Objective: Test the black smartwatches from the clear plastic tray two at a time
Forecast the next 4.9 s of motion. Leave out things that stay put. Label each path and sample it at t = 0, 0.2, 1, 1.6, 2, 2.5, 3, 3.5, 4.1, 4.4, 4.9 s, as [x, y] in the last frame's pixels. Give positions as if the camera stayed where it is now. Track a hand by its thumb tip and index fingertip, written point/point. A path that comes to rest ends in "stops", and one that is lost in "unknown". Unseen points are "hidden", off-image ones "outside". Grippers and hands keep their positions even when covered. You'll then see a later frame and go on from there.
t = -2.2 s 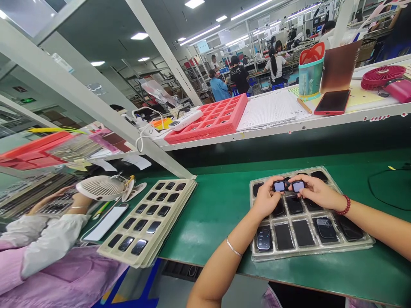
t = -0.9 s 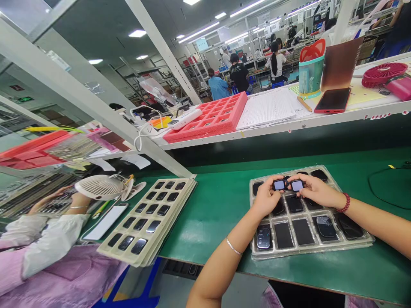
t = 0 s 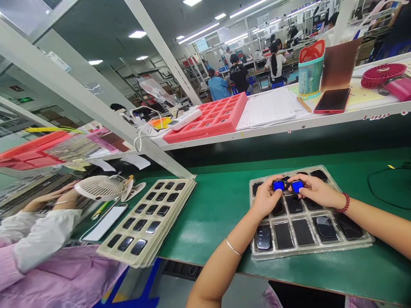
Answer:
left hand: [281, 190]/[283, 178] [282, 190]/[282, 179] [283, 190]/[284, 183] [286, 189]/[286, 187] [282, 185]/[286, 186] [281, 185]/[285, 182] [285, 188]/[286, 181] [287, 189]/[287, 184] [289, 190]/[289, 187] [285, 190]/[287, 180] [283, 191]/[283, 176]
right hand: [297, 190]/[286, 182] [298, 191]/[287, 182] [297, 190]/[288, 185] [296, 189]/[289, 187] [297, 186]/[291, 187] [296, 188]/[294, 189] [297, 191]/[294, 190] [297, 193]/[293, 192] [299, 188]/[293, 186] stops

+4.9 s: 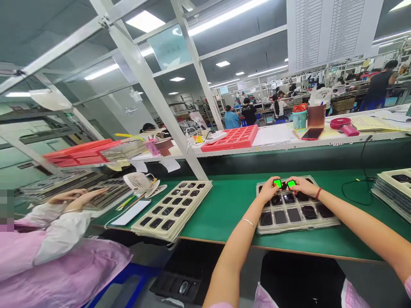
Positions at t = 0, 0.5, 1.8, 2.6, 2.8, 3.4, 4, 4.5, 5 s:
black smartwatch: [277, 184] [276, 182] [275, 184] [270, 177] [265, 176] [276, 182] [277, 184] stops
black smartwatch: [291, 185] [291, 186] [290, 184] [294, 177] [296, 173] [291, 181] [293, 183] stops
left hand: [280, 188]/[280, 179] [278, 186]/[279, 178] [279, 188]/[278, 179] [272, 180]/[272, 175] [261, 174]/[273, 178] [280, 187]/[277, 177] [280, 187]/[279, 181] [279, 189]/[280, 181] [280, 185]/[281, 183]
right hand: [290, 189]/[287, 185] [291, 192]/[286, 186] [293, 190]/[284, 182] [294, 180]/[290, 173] [299, 172]/[290, 176] [292, 187]/[287, 177] [291, 187]/[288, 182] stops

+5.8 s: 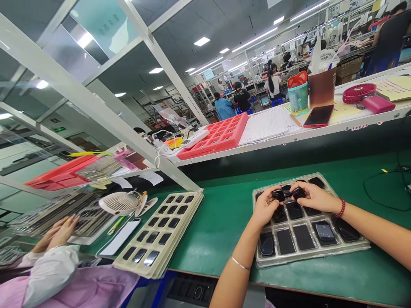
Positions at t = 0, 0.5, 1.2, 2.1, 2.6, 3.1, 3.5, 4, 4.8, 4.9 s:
black smartwatch: [279, 195] [287, 239] [274, 212] [280, 222] [275, 220] [269, 217] [271, 213] [271, 204] [271, 194] [271, 194]
black smartwatch: [299, 193] [298, 194] hidden [308, 211] [302, 206] [296, 201] [296, 202] [298, 198] [289, 188] [288, 191]
left hand: [281, 203]/[281, 189] [284, 271]/[290, 217] [282, 233]/[277, 200] [282, 216]/[285, 211] unknown

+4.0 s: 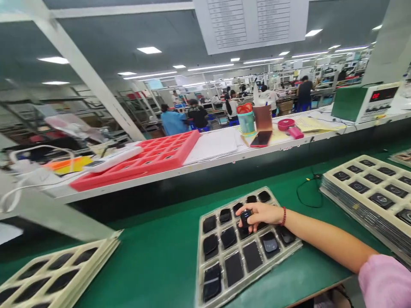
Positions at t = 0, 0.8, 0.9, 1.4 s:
black smartwatch: [217, 231] [219, 219] [219, 219] [220, 215]
black smartwatch: [246, 217] [238, 208] stops
left hand: [243, 229]/[251, 218] [225, 223]/[224, 210] [225, 223]/[224, 211] [219, 216]/[220, 203]
right hand: [247, 225]/[237, 216] [238, 216]/[230, 206] [238, 217]/[230, 207] [240, 211]/[232, 201]

